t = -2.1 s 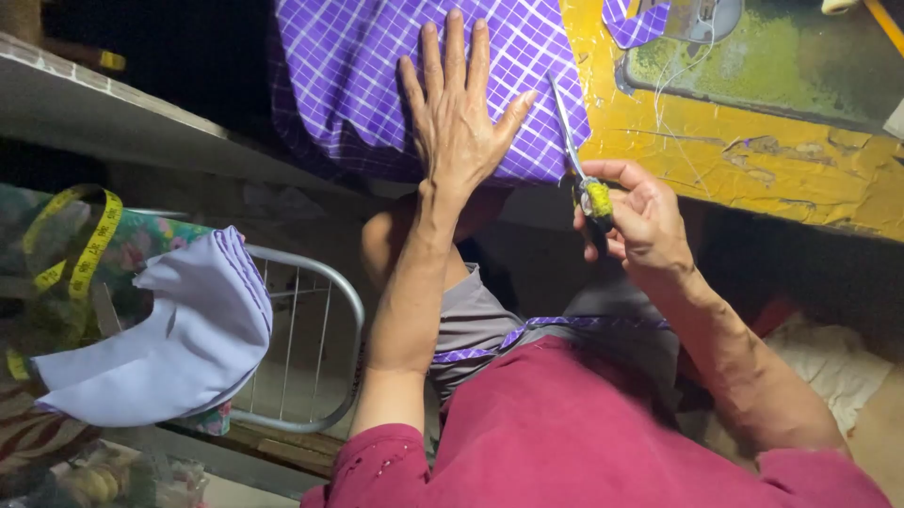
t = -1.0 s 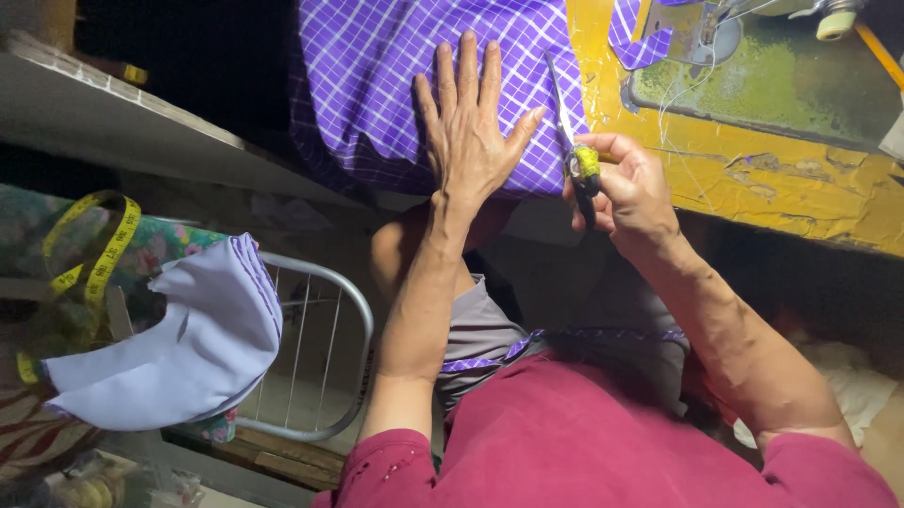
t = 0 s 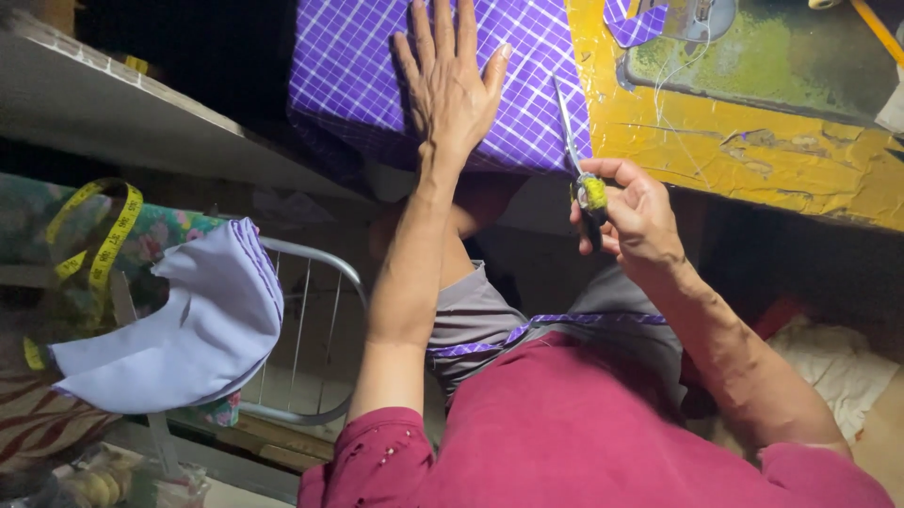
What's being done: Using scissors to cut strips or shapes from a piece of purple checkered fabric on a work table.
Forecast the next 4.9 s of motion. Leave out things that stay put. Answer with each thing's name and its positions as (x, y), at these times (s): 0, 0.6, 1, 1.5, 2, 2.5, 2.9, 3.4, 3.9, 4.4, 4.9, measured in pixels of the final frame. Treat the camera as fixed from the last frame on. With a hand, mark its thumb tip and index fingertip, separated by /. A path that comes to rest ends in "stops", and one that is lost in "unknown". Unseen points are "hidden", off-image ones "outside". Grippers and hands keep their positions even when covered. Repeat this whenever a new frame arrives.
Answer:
scissors with yellow and black handles: (581, 175) (574, 152) (573, 126) (569, 109) (571, 128) (589, 182) (581, 170) (573, 148) (568, 127) (564, 114) (557, 111)
purple checkered fabric: (431, 82) (430, 73) (428, 69) (429, 61) (430, 60) (421, 86) (419, 86) (418, 80) (417, 71) (413, 66) (412, 58)
left hand: (506, 50)/outside (507, 45)/outside (505, 45)/outside (505, 44)/outside (510, 76)/(469, 20) (502, 47)/outside stops
right hand: (593, 196)/(580, 170) (587, 176)/(575, 151) (587, 141)/(577, 129) (582, 119)/(574, 117) (576, 138)/(572, 131) (606, 199)/(592, 180) (591, 192)/(582, 166) (592, 162)/(579, 146) (584, 145)/(573, 132) (583, 127)/(572, 126) (566, 121)/(559, 115)

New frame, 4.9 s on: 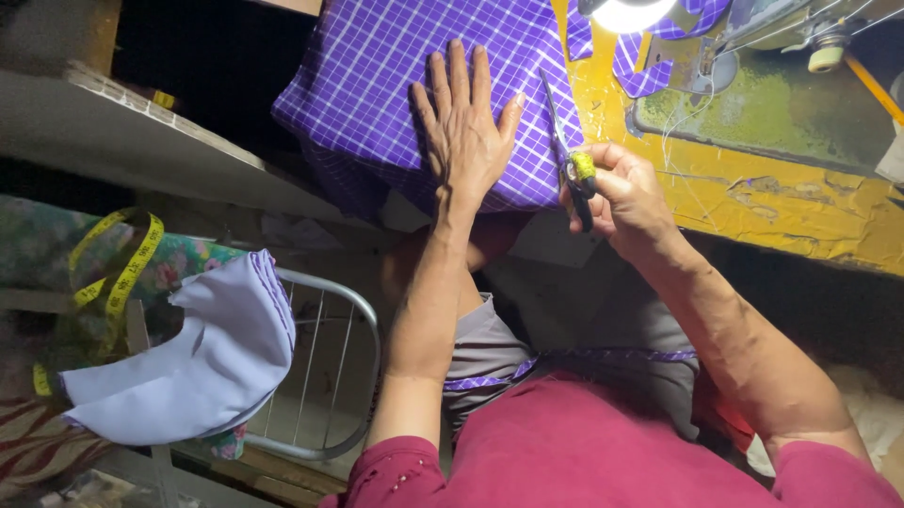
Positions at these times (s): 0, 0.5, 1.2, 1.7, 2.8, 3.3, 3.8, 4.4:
scissors with yellow and black handles: (569, 159) (565, 141) (559, 102) (555, 88) (596, 217) (586, 201) (578, 178) (568, 157)
purple checkered fabric: (431, 106) (432, 100) (433, 94) (431, 94) (486, 137) hidden hidden (478, 122)
left hand: (517, 98)/(480, 49) (518, 97)/(480, 46) (517, 97)/(480, 46) (517, 95)/(478, 45) (487, 40)/outside unknown
right hand: (578, 170)/(570, 163) (571, 155)/(567, 147) (566, 103)/(565, 111) (558, 90)/(559, 100) (621, 231)/(602, 216) (607, 215)/(590, 197) (596, 195)/(582, 180) (581, 172)/(573, 165)

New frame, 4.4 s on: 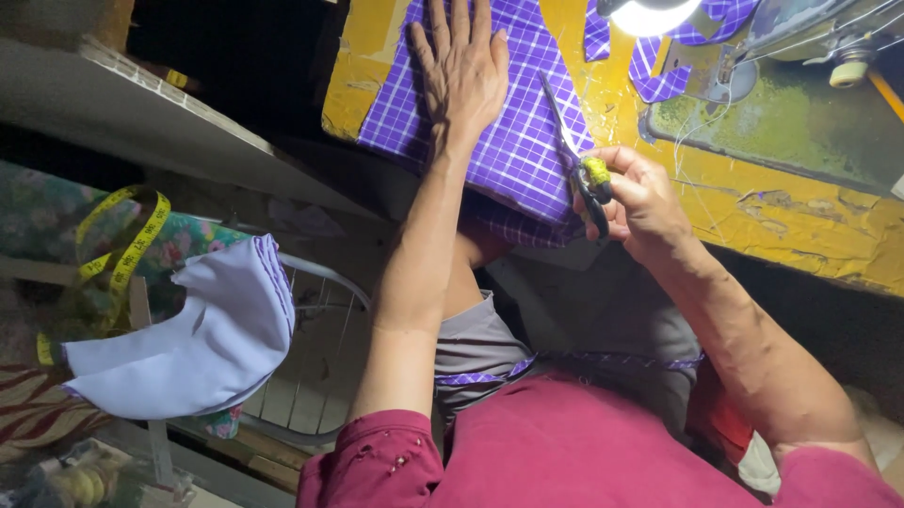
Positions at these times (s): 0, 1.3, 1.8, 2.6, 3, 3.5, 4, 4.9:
scissors with yellow and black handles: (579, 162) (563, 116) (555, 99) (539, 59) (535, 53) (532, 33) (526, 13) outside
left hand: (501, 35)/outside (503, 33)/outside (504, 34)/outside (504, 32)/outside (503, 32)/outside (508, 33)/outside (506, 32)/outside (525, 43)/outside
right hand: (591, 177)/(583, 170) (568, 127)/(566, 128) (562, 111)/(555, 113) (546, 63)/(552, 71) (540, 64)/(539, 66) (543, 54)/(537, 49) (537, 31)/(534, 26) outside

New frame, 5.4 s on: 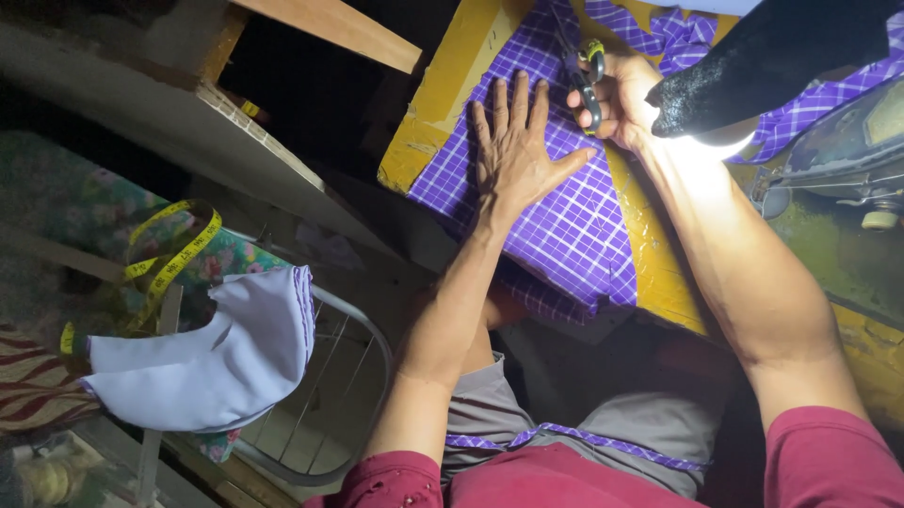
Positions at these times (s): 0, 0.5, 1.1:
scissors with yellow and black handles: (582, 63) (579, 55) (575, 42)
right hand: (592, 61)/(581, 67) (589, 49)/(583, 57) (589, 34)/(579, 41)

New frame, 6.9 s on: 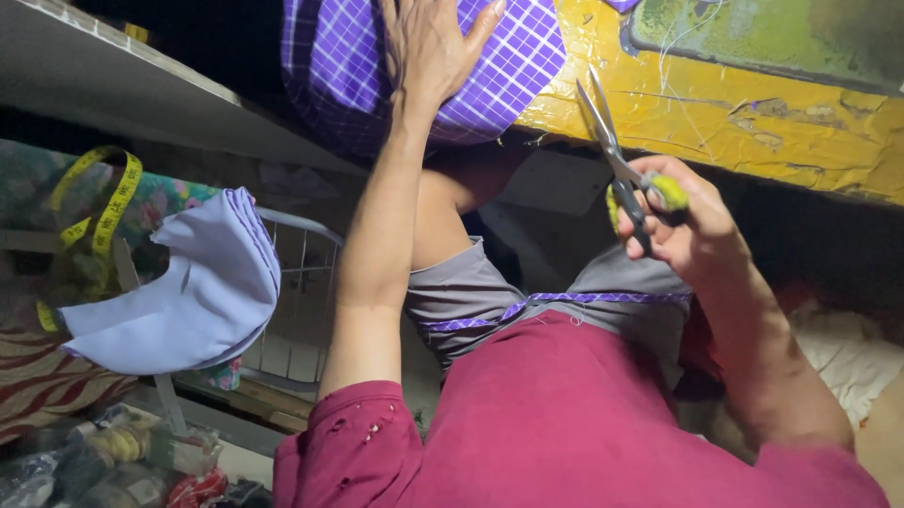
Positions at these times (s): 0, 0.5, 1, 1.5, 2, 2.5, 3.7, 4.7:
scissors with yellow and black handles: (624, 172) (570, 159) (565, 149) (566, 139) (557, 133) (550, 110) (536, 58) (563, 143)
purple checkered fabric: hidden hidden (415, 71) (415, 64) (411, 54) (413, 34) (411, 24) (418, 65)
right hand: (651, 197)/(628, 178) (590, 186)/(575, 162) (572, 174)/(567, 154) (586, 161)/(573, 145) (558, 151)/(557, 132) (554, 124)/(554, 112) (538, 71)/(537, 71) (586, 163)/(573, 146)

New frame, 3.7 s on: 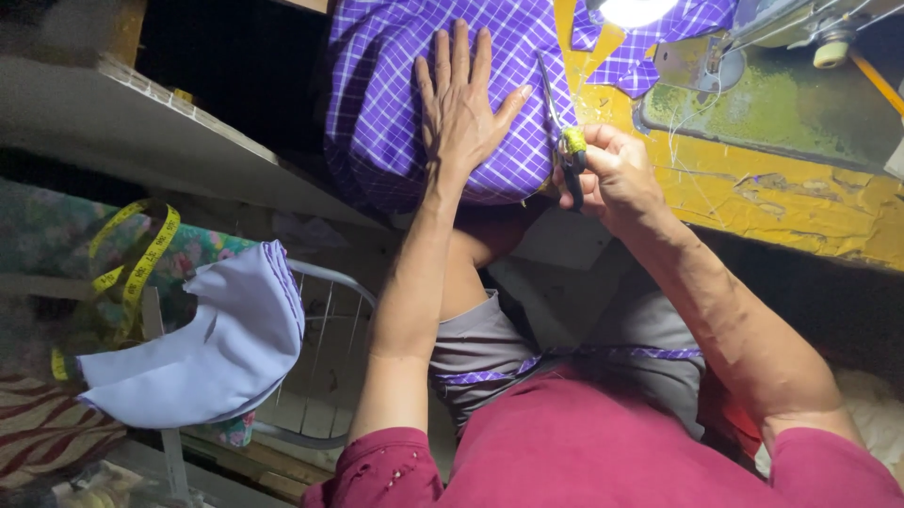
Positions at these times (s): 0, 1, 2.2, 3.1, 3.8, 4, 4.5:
scissors with yellow and black handles: (564, 135) (588, 208) (574, 176) (565, 154) (557, 115) (553, 102) (545, 82)
purple checkered fabric: (446, 102) (451, 136) (449, 114) (446, 107) stops
left hand: (525, 89)/(483, 29) (536, 110)/(497, 51) (522, 98)/(496, 45) stops
right hand: (566, 146)/(564, 146) (611, 228)/(596, 211) (585, 182)/(582, 180) (569, 167)/(568, 162) (571, 123)/(566, 127) (558, 103)/(561, 113) (549, 75)/(552, 89)

